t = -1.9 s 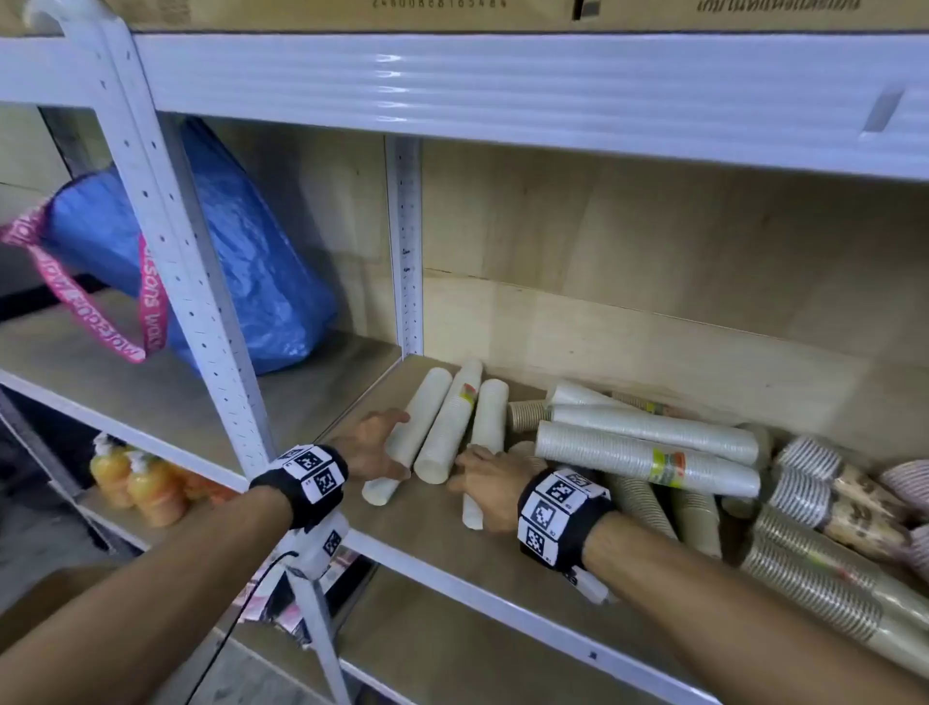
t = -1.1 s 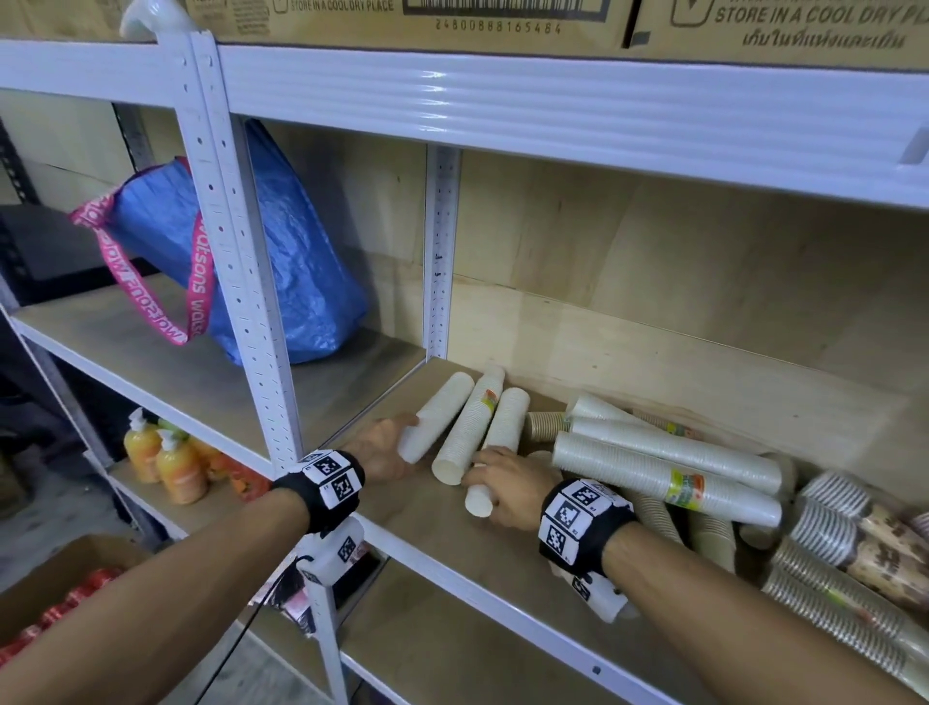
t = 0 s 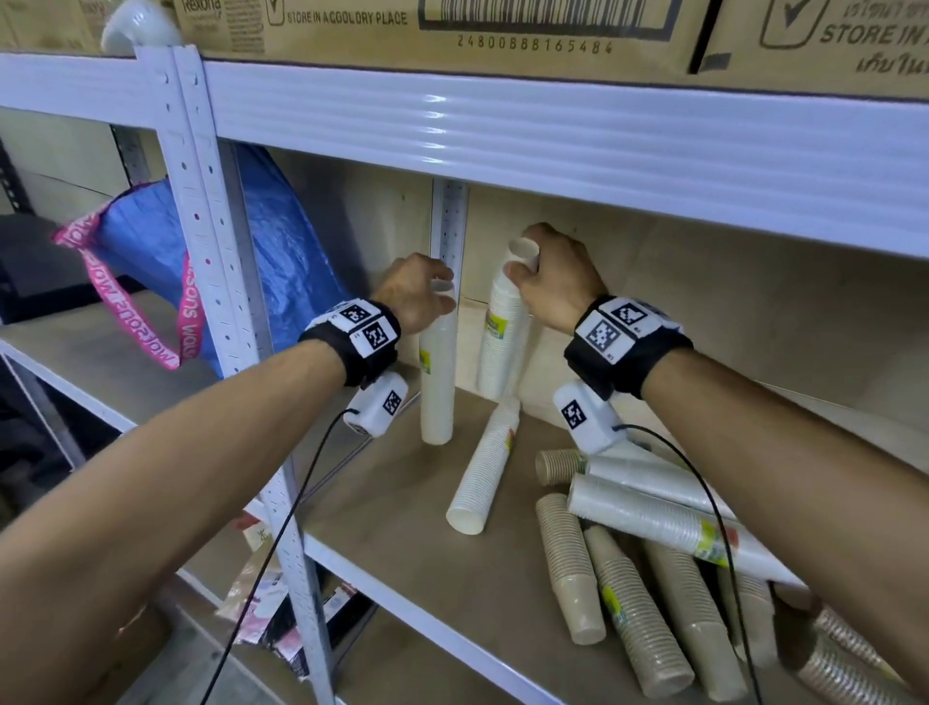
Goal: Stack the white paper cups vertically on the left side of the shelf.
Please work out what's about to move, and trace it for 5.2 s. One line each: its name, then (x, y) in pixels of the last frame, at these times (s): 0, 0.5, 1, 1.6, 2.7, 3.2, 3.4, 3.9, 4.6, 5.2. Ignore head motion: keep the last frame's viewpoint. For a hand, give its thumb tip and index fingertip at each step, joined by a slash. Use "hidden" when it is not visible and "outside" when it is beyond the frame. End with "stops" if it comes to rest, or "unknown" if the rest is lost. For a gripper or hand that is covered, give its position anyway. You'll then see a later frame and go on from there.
white paper cup stack: (504, 323) (441, 348) (439, 347) (441, 348) (501, 384) stops
white paper cup stack: (485, 465) (485, 465) (485, 465) (485, 465) (485, 465) (490, 467) (491, 465) (495, 468) (525, 409) (481, 372)
white paper cup stack: (679, 529) (679, 529) (679, 529) (679, 529) (679, 529) (656, 516) (658, 519) (657, 522) (646, 462) (527, 384)
left hand: (456, 301)/(452, 273) (446, 305)/(443, 288) (447, 298)/(446, 288) (452, 302)/(444, 287) (555, 389)/(551, 353) (507, 473)/(497, 418) (499, 487)/(488, 432) (504, 496)/(492, 440) (510, 453)/(501, 387) (481, 447)/(474, 371)
right hand: (515, 258)/(520, 242) (466, 300)/(475, 287) (466, 308)/(471, 295) (464, 309)/(461, 289) (631, 451)/(632, 406) (702, 559)/(706, 518) (714, 583)/(717, 532) (718, 584)/(721, 533) (694, 444)/(694, 408) (528, 344)/(535, 311)

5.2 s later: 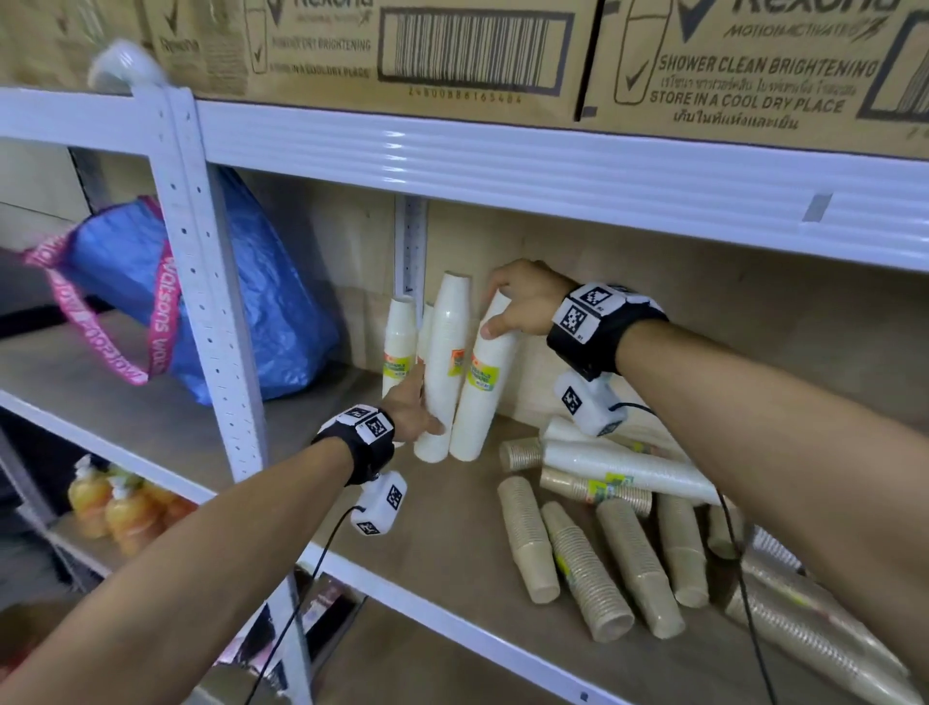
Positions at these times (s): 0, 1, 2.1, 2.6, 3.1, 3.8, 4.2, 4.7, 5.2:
white paper cup stack: (444, 366) (416, 404) (418, 404) (419, 405) (398, 391) (382, 396) (385, 359) stops
white paper cup stack: (485, 375) (452, 404) (453, 407) (454, 406) (433, 395) (418, 398) (420, 358) stops
left hand: (447, 435)/(439, 368) (439, 391)/(420, 347) (432, 339)/(436, 317) (432, 340)/(437, 319) (414, 324)/(420, 307) (396, 328)/(401, 312) (439, 293)/(442, 275) (565, 334)/(568, 315) (583, 420)/(597, 395)
right hand: (483, 337)/(488, 309) (440, 343)/(455, 335) (448, 343)/(455, 328) (451, 344)/(454, 331) (431, 335)/(435, 324) (409, 335)/(413, 313) (443, 327)/(450, 302) (584, 360)/(590, 333) (645, 453)/(647, 420)

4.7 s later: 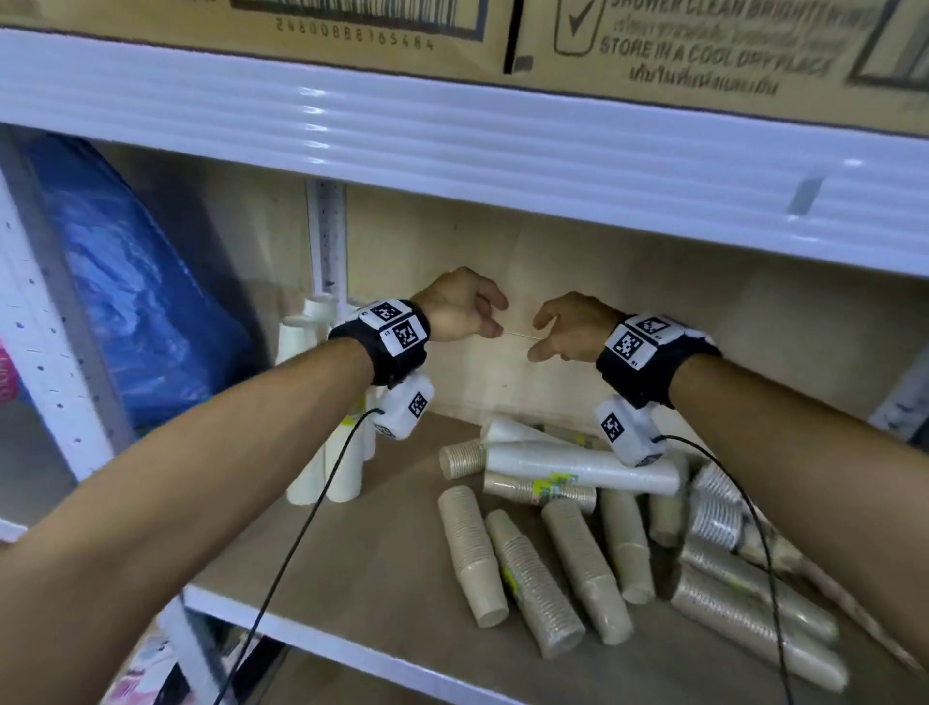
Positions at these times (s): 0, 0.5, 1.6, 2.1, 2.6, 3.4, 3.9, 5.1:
white paper cup stack: (520, 433) (520, 433) (558, 415) (486, 335) (408, 389) (372, 451) (369, 464) (356, 465)
white paper cup stack: (581, 468) (581, 468) (566, 456) (600, 407) (457, 412) (413, 464) (413, 484) (396, 492)
left hand: (504, 332)/(506, 310) (526, 420)/(539, 391) (508, 435)/(525, 398) (467, 411)/(464, 354) (411, 476)/(408, 412) (382, 485)/(386, 437) (395, 386)/(377, 374) (371, 372)/(384, 352)
right hand: (525, 359)/(530, 329) (589, 451)/(589, 415) (604, 490)/(594, 450) (581, 421)/(596, 386) (434, 425)/(450, 382) (390, 443)/(405, 404) (404, 378)/(426, 374) (397, 377)/(390, 360)

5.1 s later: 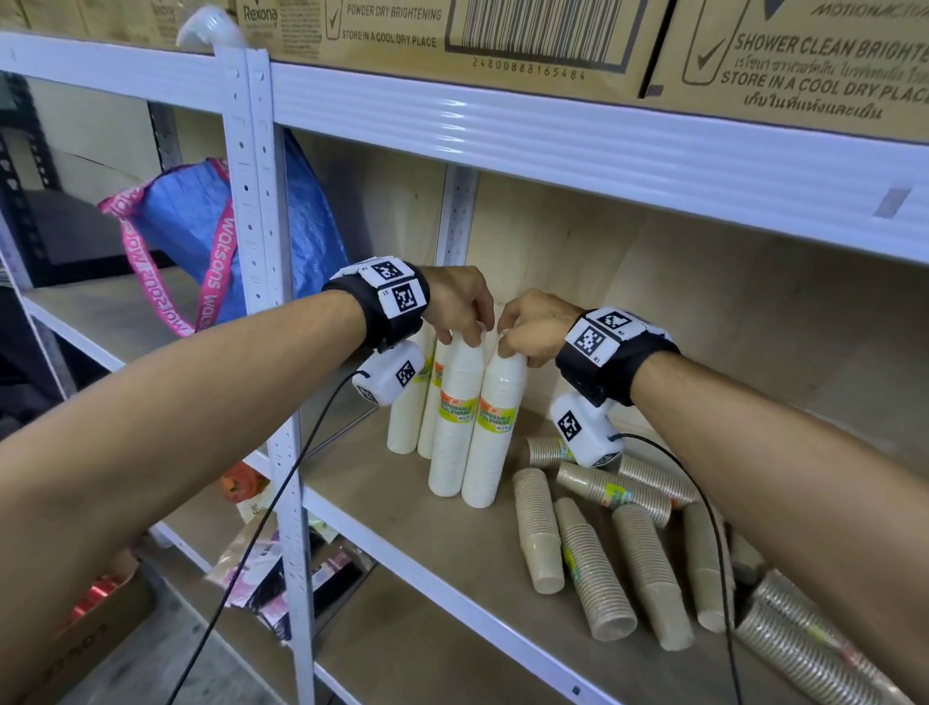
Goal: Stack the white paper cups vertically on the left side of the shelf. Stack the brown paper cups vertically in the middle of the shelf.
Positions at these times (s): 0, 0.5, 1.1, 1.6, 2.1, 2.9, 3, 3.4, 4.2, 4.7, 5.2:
white paper cup stack: (457, 411) (389, 380) (362, 379) (392, 353) stops
white paper cup stack: (495, 420) (439, 396) (421, 395) (427, 334) stops
brown paper cup stack: (537, 529) (537, 529) (537, 529) (537, 529) (537, 529) (541, 544) (540, 543) (558, 503) (553, 471) stops
brown paper cup stack: (594, 568) (594, 568) (594, 568) (594, 568) (594, 568) (589, 569) (588, 569) (601, 532) (590, 488) stops
left hand: (480, 341)/(492, 328) (419, 313)/(435, 302) (400, 313)/(414, 299) (489, 315)/(499, 294) (550, 470)/(571, 447) (515, 542)/(554, 516) (512, 541)/(551, 518) (531, 514)/(556, 485) (553, 487)/(566, 463) (572, 442)/(599, 416) (566, 441)/(593, 433)
right hand: (501, 349)/(496, 336) (443, 329)/(442, 318) (422, 324)/(420, 308) (511, 330)/(516, 322) (596, 481)/(606, 471) (567, 559)/(599, 533) (567, 560)/(598, 535) (586, 536)/(605, 504) (578, 506)/(604, 465) (581, 424)/(611, 431) (590, 448)/(614, 441)

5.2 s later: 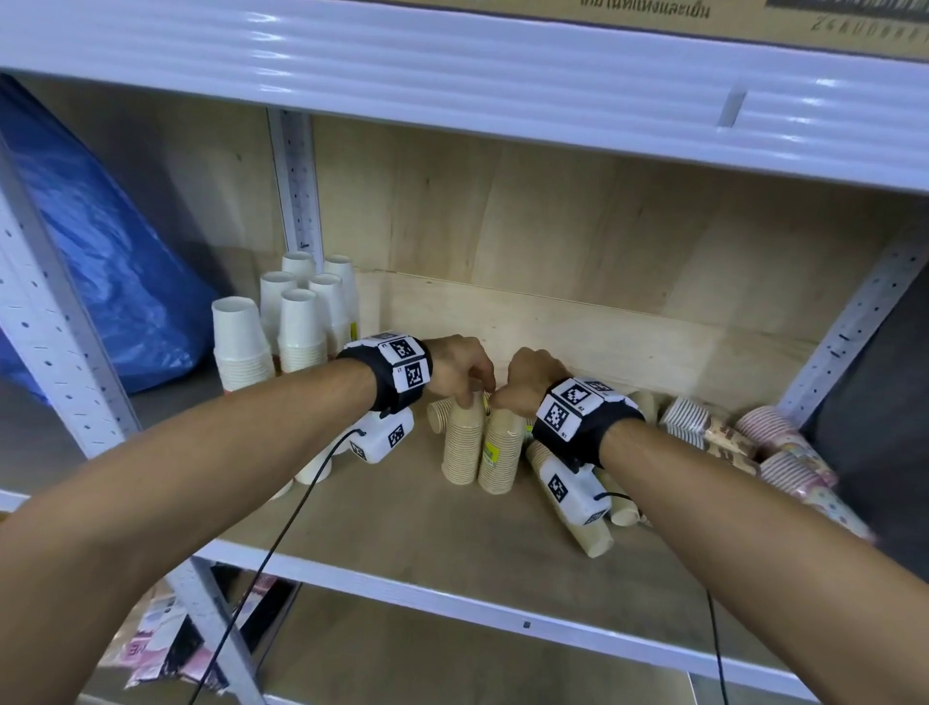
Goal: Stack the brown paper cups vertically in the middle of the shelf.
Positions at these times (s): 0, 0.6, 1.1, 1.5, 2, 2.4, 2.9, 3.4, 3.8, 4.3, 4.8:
brown paper cup stack: (463, 438) (443, 339) (417, 345) (417, 354) (419, 354) (420, 352) (420, 350) (417, 346) stops
brown paper cup stack: (502, 446) (487, 345) (449, 337) stops
brown paper cup stack: (578, 516) (578, 516) (578, 516) (578, 516) (578, 516) (578, 516) (578, 516) (578, 516) (578, 516) (578, 516) (562, 490)
left hand: (470, 400)/(493, 385) (453, 306)/(454, 297) (413, 324)/(409, 309) (413, 337)/(409, 324) (414, 335)/(412, 316) (417, 332)/(410, 314) (414, 337)/(411, 323) (419, 330)/(413, 312) (463, 321)/(464, 299) (511, 413)/(523, 387) (499, 449)/(516, 415)
right hand: (494, 401)/(514, 388) (494, 313)/(494, 304) (438, 321)/(431, 313) (442, 332)/(444, 326) (442, 333)/(443, 332) (440, 333)/(441, 338) (443, 336)/(444, 335) (442, 339)/(429, 329) (472, 343)/(474, 317) (538, 430)/(546, 398) (548, 508)/(565, 451)

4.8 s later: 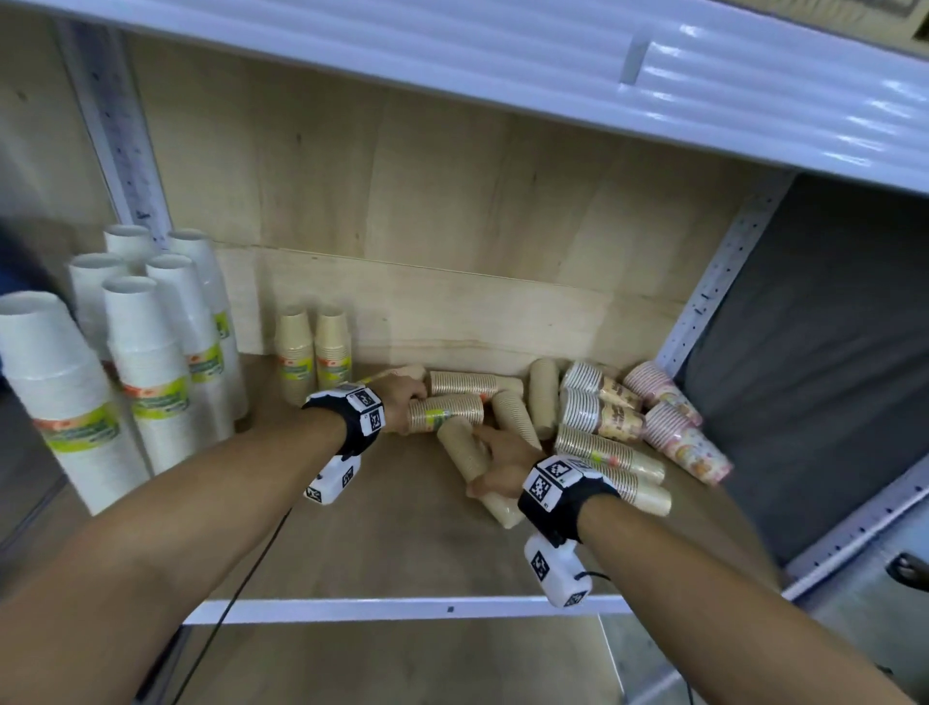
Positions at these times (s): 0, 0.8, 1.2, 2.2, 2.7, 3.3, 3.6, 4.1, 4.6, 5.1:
brown paper cup stack: (443, 413) (445, 400) (445, 417) (448, 421) (447, 420) (395, 398) (320, 371) (290, 360) (286, 364) (282, 381)
brown paper cup stack: (476, 468) (484, 438) (488, 436) (488, 428) (485, 428) (436, 397) (366, 375) (334, 353) (330, 351) (320, 370)
left hand: (410, 434)/(425, 397) (424, 391)/(437, 365) (455, 393)/(468, 369) (461, 388)/(474, 366) (460, 387)/(472, 367) (400, 354)/(415, 344) (326, 324)/(337, 312) (294, 315)/(305, 300) (293, 323)/(299, 316) (295, 332)/(300, 329)
right hand: (464, 489)/(476, 428) (503, 440)/(510, 434) (494, 401)/(495, 384) (485, 394)/(501, 377) (490, 401)/(494, 380) (433, 363)/(448, 354) (364, 337)/(376, 322) (325, 326)/(335, 300) (318, 318)/(335, 310) (312, 343)/(326, 329)

